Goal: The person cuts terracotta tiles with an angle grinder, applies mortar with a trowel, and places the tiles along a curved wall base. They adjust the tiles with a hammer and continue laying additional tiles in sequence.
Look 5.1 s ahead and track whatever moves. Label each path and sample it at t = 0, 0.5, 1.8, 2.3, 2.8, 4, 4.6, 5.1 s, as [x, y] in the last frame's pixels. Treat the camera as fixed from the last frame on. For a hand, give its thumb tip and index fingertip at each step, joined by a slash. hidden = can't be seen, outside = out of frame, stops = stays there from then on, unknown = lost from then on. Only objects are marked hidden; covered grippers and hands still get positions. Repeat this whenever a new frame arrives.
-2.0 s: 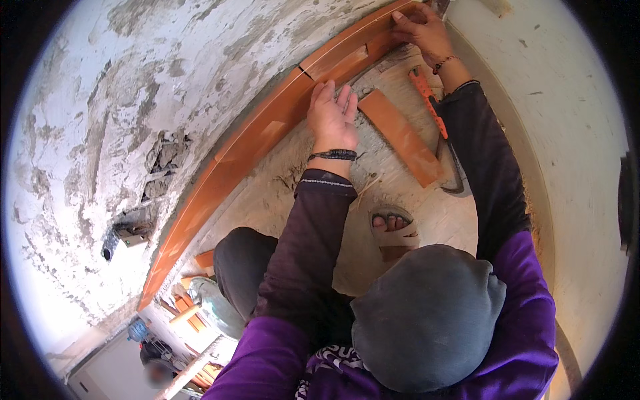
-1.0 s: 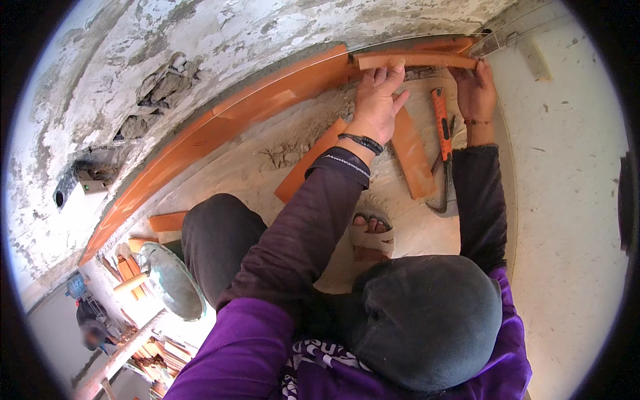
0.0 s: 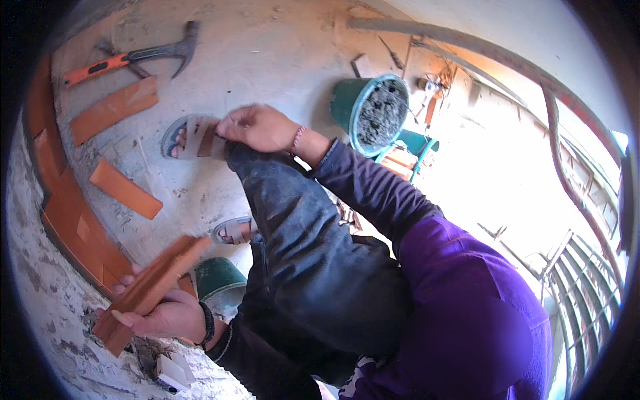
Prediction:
long terracotta tile: [152, 290] [225, 297] [343, 303] [416, 216] [440, 199] [429, 116] stops
red and black angle grinder: hidden [432, 87] [432, 87] [432, 87] [432, 87] [432, 87] [420, 78] [413, 81]
left hand: [120, 317]/[114, 279] [196, 305]/[175, 254] [368, 279]/[355, 279] [427, 230]/[415, 225] [449, 206]/[444, 196] [430, 123]/[435, 110] [417, 76]/[406, 79] [414, 71]/[405, 71]
right hand: [224, 132]/[222, 133] [331, 226]/[314, 209] [341, 305]/[337, 307] [315, 318]/[308, 317] [412, 261]/[407, 262] [436, 103]/[440, 97] [449, 95]/[452, 90] [446, 74]/[443, 76]

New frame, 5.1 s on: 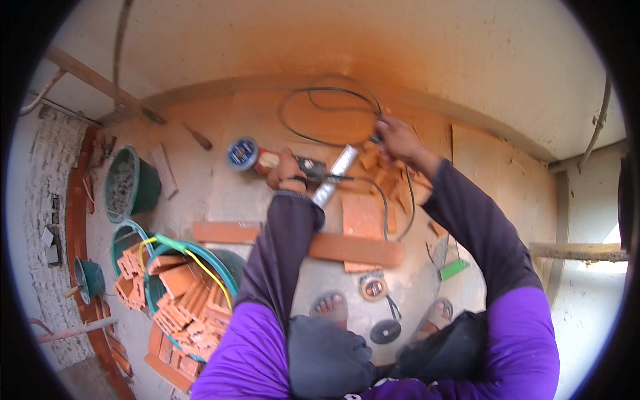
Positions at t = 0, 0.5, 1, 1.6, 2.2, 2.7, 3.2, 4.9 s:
red and black angle grinder: [278, 163] [295, 105] [284, 91] [441, 164] [450, 184] [448, 182] [443, 183] [473, 191]
black power cord with plug: [370, 115] [509, 221] [511, 304] [523, 247] [524, 250] [526, 249] [518, 247] [495, 253]
left hand: [285, 148]/[284, 155] [324, 95]/[289, 102] [319, 66]/[297, 53] [467, 153]/[452, 146] [464, 175]/[453, 173] [460, 176]/[449, 174] [454, 174]/[444, 174] [476, 184]/[468, 176]
right hand: [380, 130]/[378, 139] [608, 209]/[606, 202] [585, 298]/[583, 300] [583, 251]/[582, 250] [584, 252]/[581, 251] [585, 251]/[584, 252] [584, 249]/[583, 247] [572, 247]/[571, 248]

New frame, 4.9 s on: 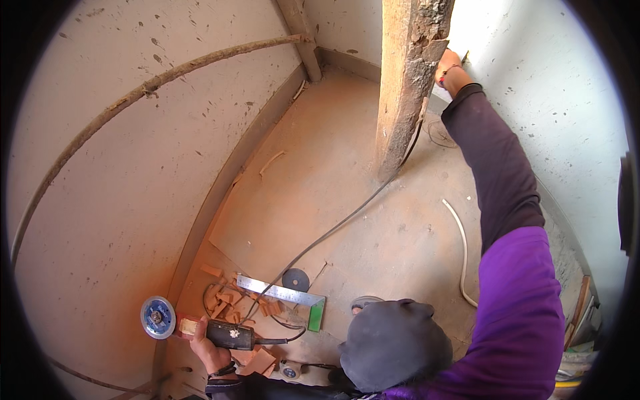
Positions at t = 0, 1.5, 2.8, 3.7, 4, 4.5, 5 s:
red and black angle grinder: [200, 329] [247, 143] [256, 210] [256, 221] [257, 212] [255, 181] [253, 188]
black power cord with plug: [350, 216] [226, 335] [226, 335] [222, 301] [223, 321] [270, 311] [345, 270]
left hand: [193, 328]/[189, 327] [279, 270]/[178, 259] [289, 287]/[230, 275] [228, 298]/[232, 306] [257, 298]/[255, 300] [362, 281]/[371, 269] [408, 265]/[415, 271]
right hand: [406, 74]/[407, 76] [183, 224]/[184, 183] [247, 280]/[236, 257] [260, 243]/[251, 224] [261, 235]/[253, 213] [259, 207]/[247, 183] [254, 223]/[231, 200]

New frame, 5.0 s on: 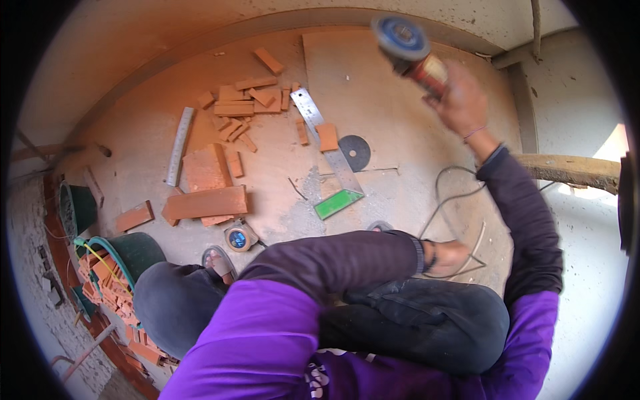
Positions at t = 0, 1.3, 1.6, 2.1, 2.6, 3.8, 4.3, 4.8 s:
red and black angle grinder: [430, 72] [340, 118] [348, 109] stops
black power cord with plug: [445, 205] hidden [450, 186] stops
left hand: [471, 250]/[463, 257] [168, 358]/[164, 332] [127, 325]/[131, 309] unknown
right hand: [430, 94]/[445, 63] [298, 151]/[310, 139] unknown

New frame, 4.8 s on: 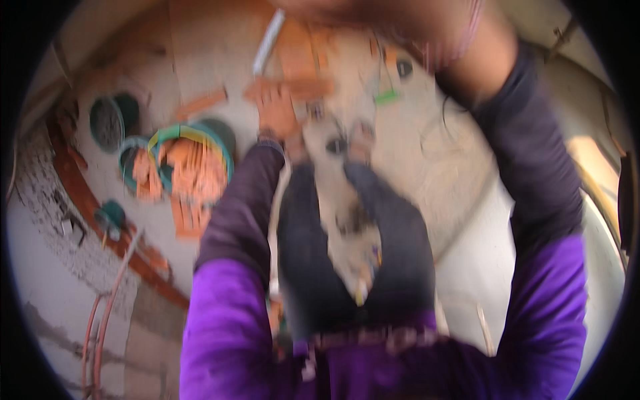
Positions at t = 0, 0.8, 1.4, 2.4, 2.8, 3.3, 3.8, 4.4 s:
long terracotta tile: [292, 90] [292, 90] [292, 82] [286, 71] [285, 74] [290, 82] stops
red and black angle grinder: [413, 53] [413, 53] [413, 53] [413, 53] [409, 48] [410, 63] [406, 88] [412, 109]
pile of small terracotta offcuts: [325, 25] [325, 25] [325, 25] [329, 8] [339, 8] stops
left hand: [304, 132]/[284, 103] [307, 63]/[279, 50] [304, 90]/[292, 71] [290, 101]/[290, 55] [299, 101]/[288, 58] [391, 105]/[379, 70] [416, 114]/[390, 82] [421, 140]/[401, 103]
right hand: outside [347, 74]/[344, 66] [357, 66]/[352, 58] [338, 15]/[333, 5] [403, 55]/[417, 38] [412, 65]/[402, 54] [421, 89]/[408, 74] [432, 112]/[416, 97]

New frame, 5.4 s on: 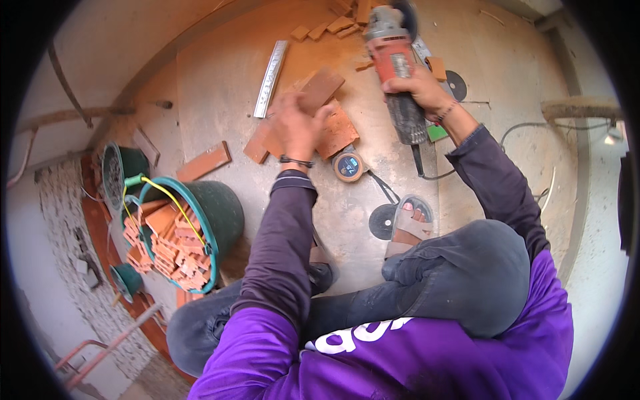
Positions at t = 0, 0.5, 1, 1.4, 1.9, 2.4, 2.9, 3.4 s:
red and black angle grinder: [396, 68] [360, 98] [354, 101] stops
left hand: [330, 109]/[298, 92] [314, 119]/[298, 95] stops
right hand: [384, 87]/[383, 81] [340, 126]/[352, 111] [331, 127]/[343, 120] stops

